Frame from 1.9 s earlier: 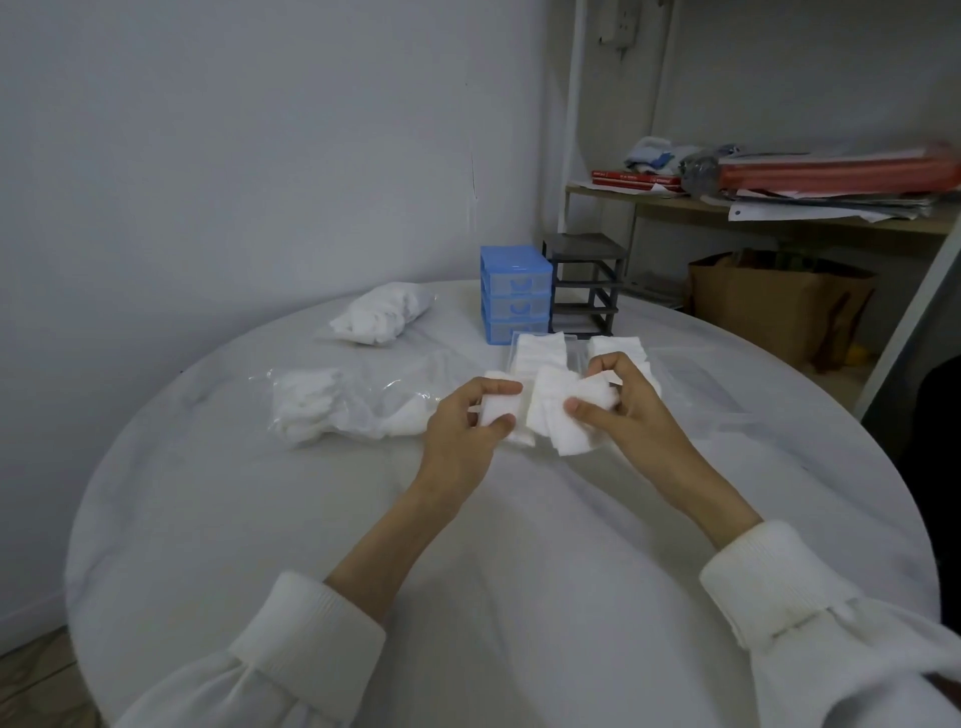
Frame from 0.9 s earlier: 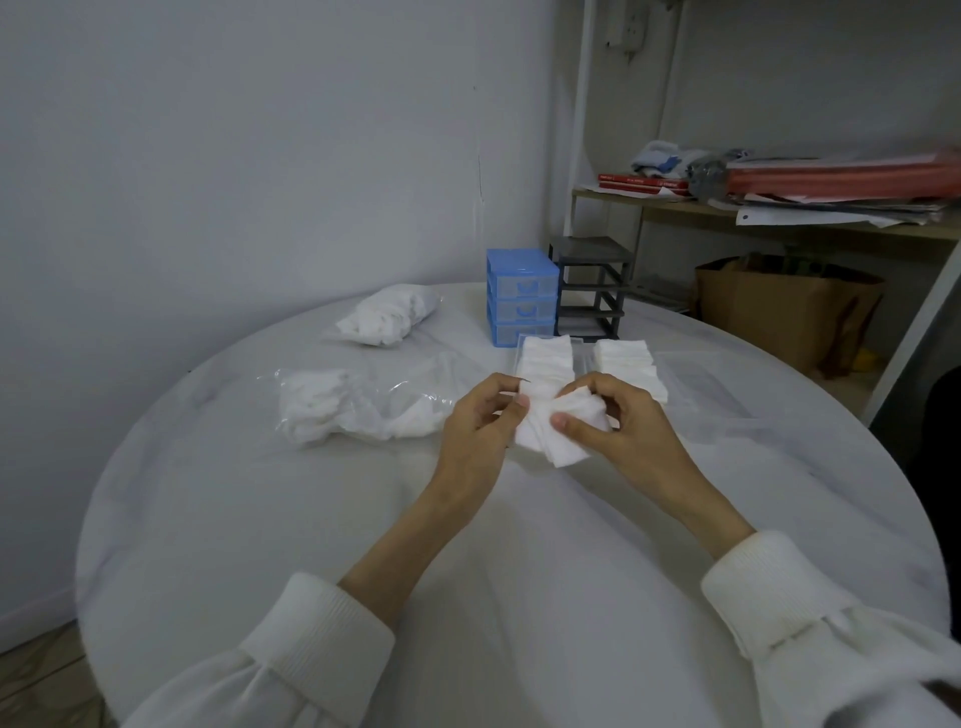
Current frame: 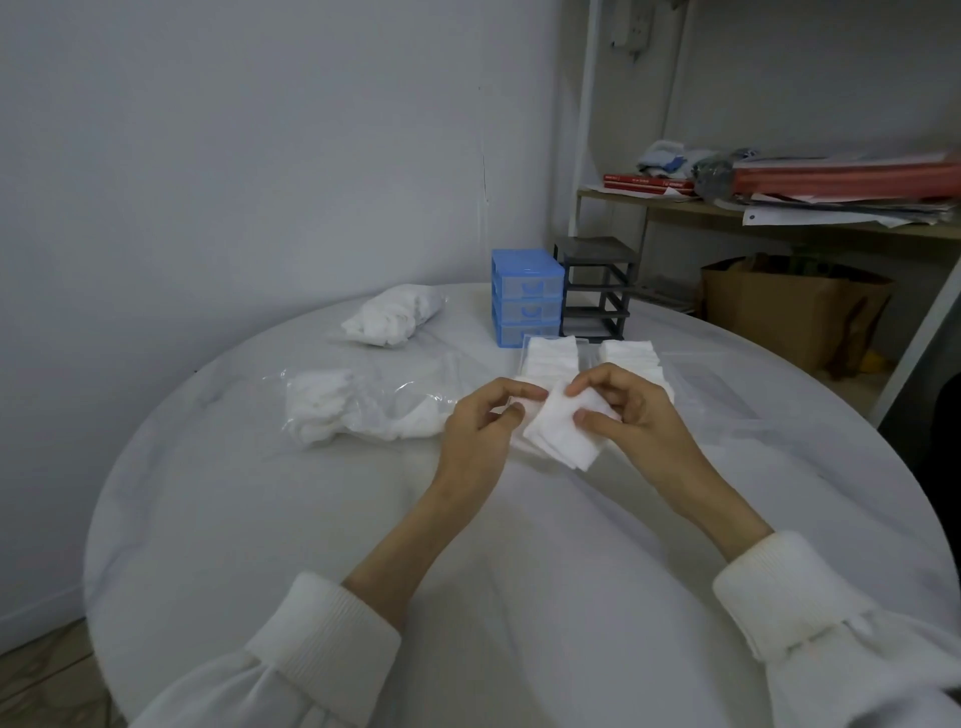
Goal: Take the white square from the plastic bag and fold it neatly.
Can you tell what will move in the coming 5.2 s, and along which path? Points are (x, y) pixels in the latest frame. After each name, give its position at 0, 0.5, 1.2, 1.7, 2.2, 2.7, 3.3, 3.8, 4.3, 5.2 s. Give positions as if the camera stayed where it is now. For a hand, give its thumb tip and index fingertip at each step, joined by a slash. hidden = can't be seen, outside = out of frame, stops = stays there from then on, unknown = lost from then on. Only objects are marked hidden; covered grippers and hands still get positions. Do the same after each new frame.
stack of white cotton squares: (559, 425) (550, 417) (560, 422) (555, 423) (556, 422) (562, 430) (562, 431) (554, 416) (617, 392) (725, 403)
left hand: (514, 406)/(548, 397) (530, 390)/(535, 402) (536, 398)/(556, 400) (535, 387)/(554, 405) (547, 404)/(551, 402) (557, 415)/(557, 401) (563, 420)/(555, 383) (547, 411)/(535, 374) (609, 391)/(609, 347) (752, 413)/(735, 382)
right hand: (571, 414)/(568, 398) (570, 409)/(585, 384) (572, 395)/(585, 393) (573, 400)/(586, 401) (564, 400)/(572, 386) (562, 399)/(568, 392) (556, 410)/(567, 391) (550, 413)/(552, 392) (629, 377)/(643, 364) (726, 375)/(710, 376)

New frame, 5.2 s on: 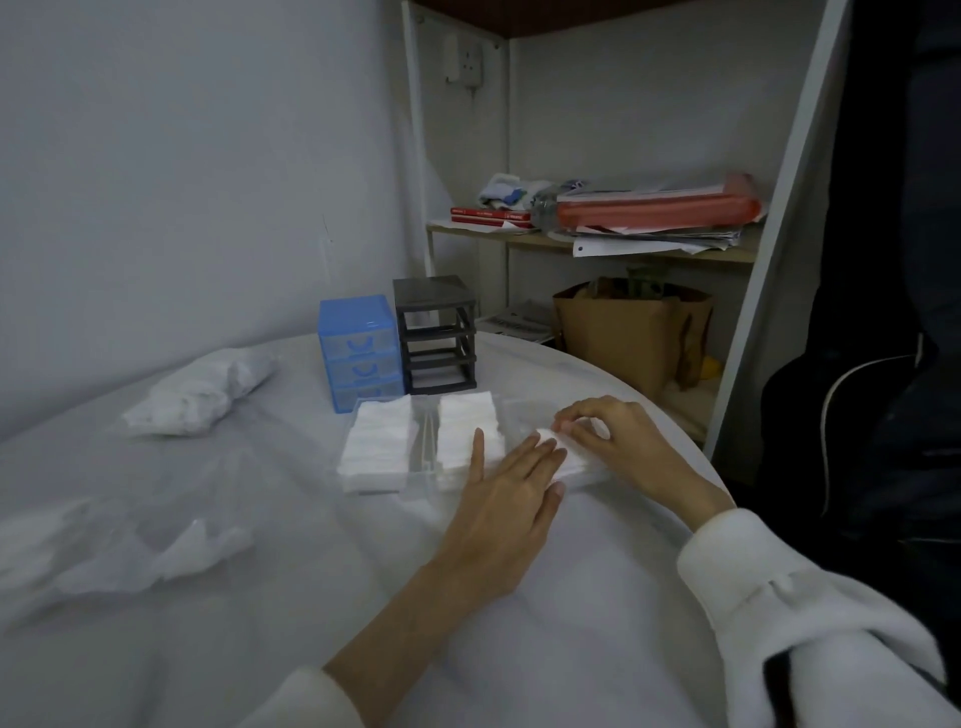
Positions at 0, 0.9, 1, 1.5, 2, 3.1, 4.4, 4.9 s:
clear plastic bag: (105, 548) (105, 548) (105, 548) (145, 546) (142, 541) (236, 542) (254, 540) (255, 554)
loose bunch of white cotton squares: (42, 558) (42, 558) (42, 558) (42, 558) (58, 563) (201, 542) (235, 548) (292, 549)
left hand: (572, 480)/(567, 434) (414, 480)/(441, 449) (359, 487)/(390, 457) (93, 531)/(101, 486) (71, 527)/(5, 517) (192, 514)/(188, 491) (158, 532)/(140, 467) (248, 583)/(263, 493)
right hand: (561, 424)/(548, 425) (501, 481)/(467, 469) (462, 489)/(427, 480) (245, 517)/(242, 512) (256, 502)/(255, 522) (276, 550)/(241, 493) (275, 547)/(249, 511) (306, 540)/(292, 536)

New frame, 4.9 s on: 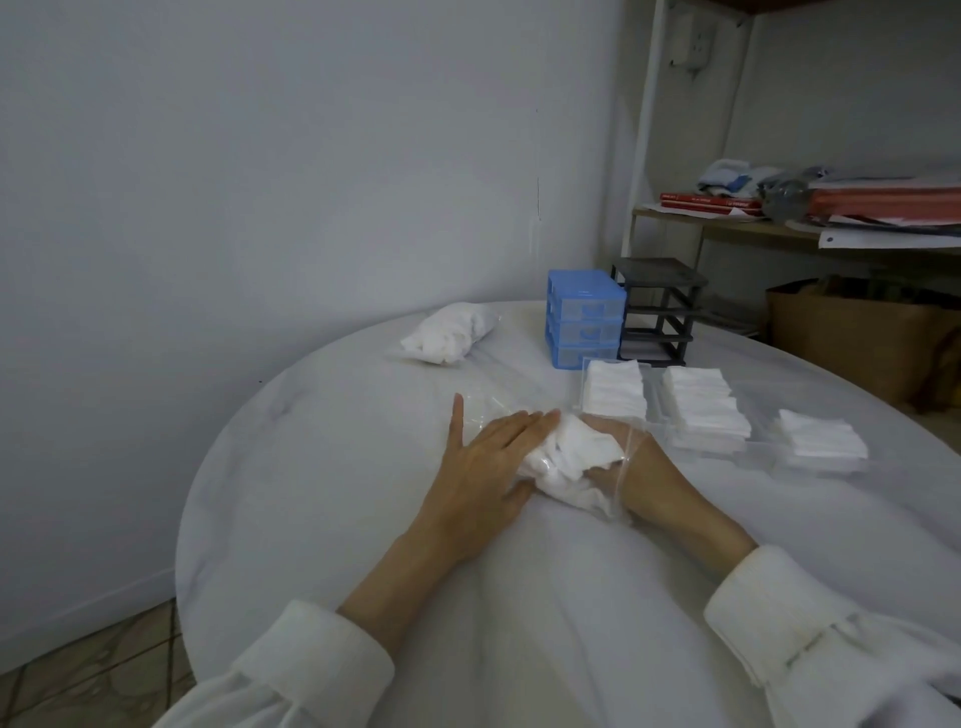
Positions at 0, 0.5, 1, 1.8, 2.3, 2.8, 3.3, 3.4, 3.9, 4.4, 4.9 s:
clear plastic bag: (541, 455) (517, 445) (425, 453) (432, 435) (426, 426) stops
loose bunch of white cotton squares: (574, 456) (570, 445) (599, 469) (619, 478) (636, 465) (627, 501) (620, 514) stops
small stack of white cotton squares: hidden hidden hidden hidden hidden (562, 405) (565, 420) (571, 421) (589, 434) stops
white cotton square: hidden hidden hidden hidden hidden (707, 378) (702, 388) (712, 388) (669, 418) stops
left hand: (529, 477)/(551, 410) (495, 442)/(513, 407) (509, 479)/(548, 401) (547, 454)/(564, 417) (591, 412)/(593, 392) (543, 398)/(556, 397) (551, 405)/(544, 390) (556, 410)/(556, 393) (559, 417)/(569, 413) (563, 413)/(576, 408) (565, 411)/(579, 407)
right hand: (570, 456)/(571, 447) (589, 451)/(574, 435) (570, 455)/(586, 392) (606, 449)/(610, 423) (625, 406)/(630, 389) (655, 378)/(676, 365) (645, 380)/(674, 391) (652, 375)/(685, 390) (616, 422)/(647, 427) (626, 419)/(613, 400) (625, 432)/(648, 430)

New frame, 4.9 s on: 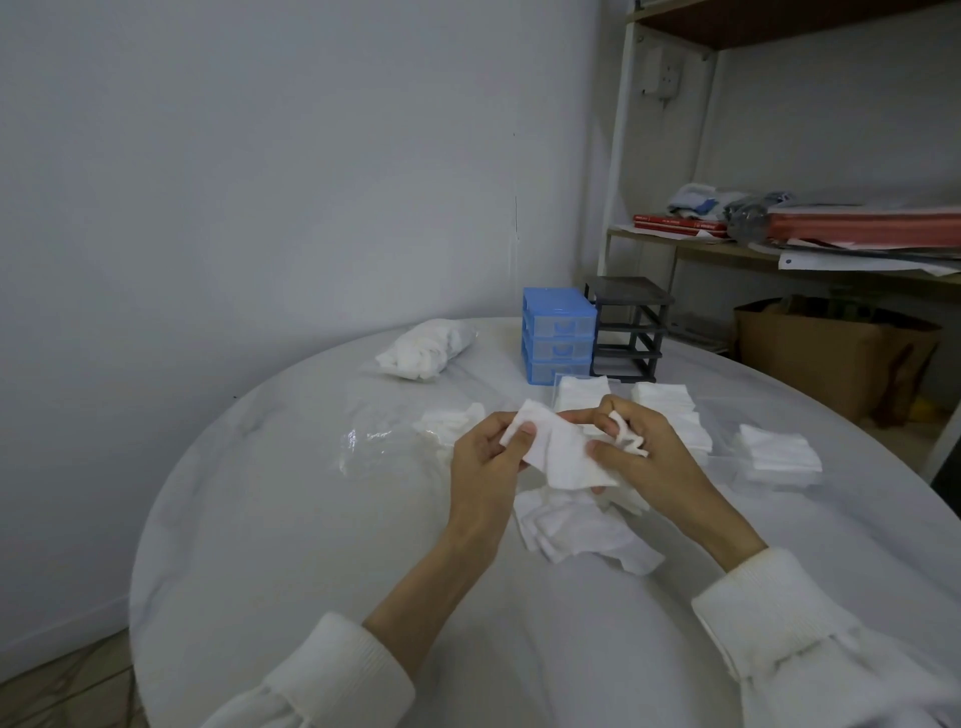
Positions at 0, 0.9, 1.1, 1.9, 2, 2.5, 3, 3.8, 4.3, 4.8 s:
small stack of white cotton squares: (554, 447) (554, 456) (553, 455) (554, 452) (554, 452) (555, 452) (544, 439) (537, 443) (533, 450) (541, 452)
white cotton square: (628, 434) (620, 439) (621, 436) (626, 427) (621, 430) (621, 432) (617, 429) (613, 433) (597, 425) (549, 440)
right hand: (589, 446)/(609, 444) (579, 455)/(576, 446) (582, 448)/(590, 446) (563, 429)/(607, 428) (560, 426)/(600, 432) (563, 429)/(593, 432) (581, 416)/(593, 417) (557, 433)/(601, 430) (603, 420)/(578, 405) (547, 443)/(560, 404)

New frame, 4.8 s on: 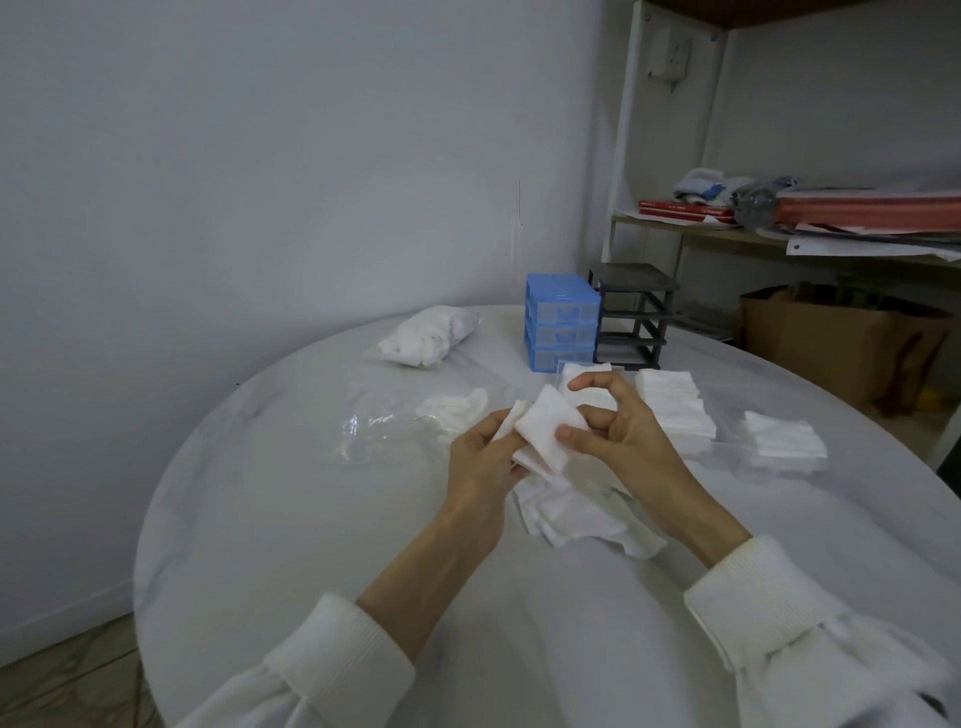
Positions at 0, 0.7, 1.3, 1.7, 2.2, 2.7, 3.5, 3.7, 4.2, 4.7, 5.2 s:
small stack of white cotton squares: (544, 437) (550, 435) (548, 436) (535, 425) (531, 425) (533, 427) (538, 434) (541, 432) (543, 430) (529, 425) (513, 410)
white cotton square: hidden hidden hidden hidden (637, 450) (622, 455) (553, 428) (550, 430) (549, 427) hidden hidden
left hand: (529, 424)/(542, 416) (522, 413)/(546, 406) (550, 422)/(559, 411) (531, 407)/(539, 391) (526, 406)/(536, 392) (531, 408)/(538, 394) (525, 413)/(544, 413) (519, 407)/(543, 409) (516, 407)/(542, 408) (523, 409)/(530, 401) (510, 393)/(512, 399)
right hand: (549, 428)/(562, 389) (548, 429)/(575, 381) (540, 430)/(555, 410) (583, 439)/(586, 422) (650, 466)/(616, 425) (623, 418)/(615, 411) (552, 434)/(549, 410) (546, 437)/(543, 408) (540, 441)/(539, 403) (558, 442)/(551, 407) (558, 476)/(554, 447)

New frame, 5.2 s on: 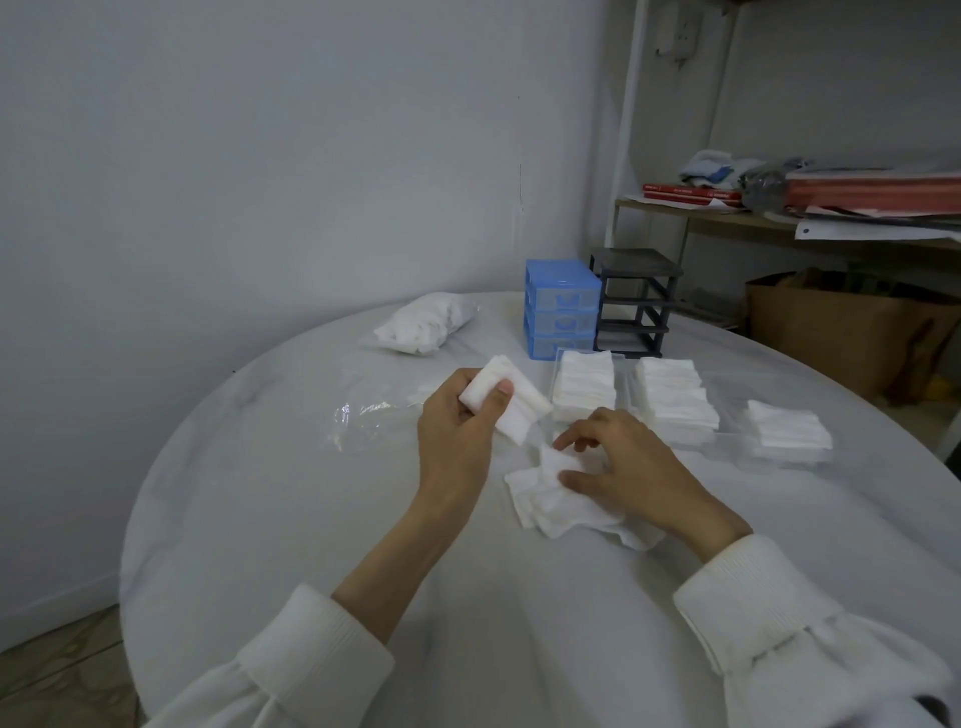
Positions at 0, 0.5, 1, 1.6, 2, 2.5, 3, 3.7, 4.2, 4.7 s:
small stack of white cotton squares: (508, 398) (522, 416) (523, 428) (547, 430) (547, 424) (534, 410) (518, 405) (521, 418) (540, 430) (547, 431)
white cotton square: (565, 464) (589, 422) (559, 402) (551, 424) hidden hidden hidden hidden hidden hidden
white cotton square: hidden hidden hidden hidden hidden hidden (569, 465) (588, 387) (549, 430) (550, 429)
left hand: (504, 380)/(507, 387) (518, 395)/(516, 411) (528, 413)/(528, 418) (523, 409)/(545, 402) (546, 410)/(557, 407) (526, 393)/(525, 390) (515, 389)/(514, 386) (523, 395)/(523, 408) (525, 399)/(547, 403) (530, 396)/(557, 409)
right hand: (554, 466)/(550, 437) (574, 413)/(592, 416) (563, 404)/(572, 376) (544, 423)/(567, 409) (545, 418)/(570, 398) (579, 424)/(567, 409) (569, 472)/(559, 447) (599, 369)/(607, 353) (550, 411)/(572, 387) (546, 408)/(576, 393)

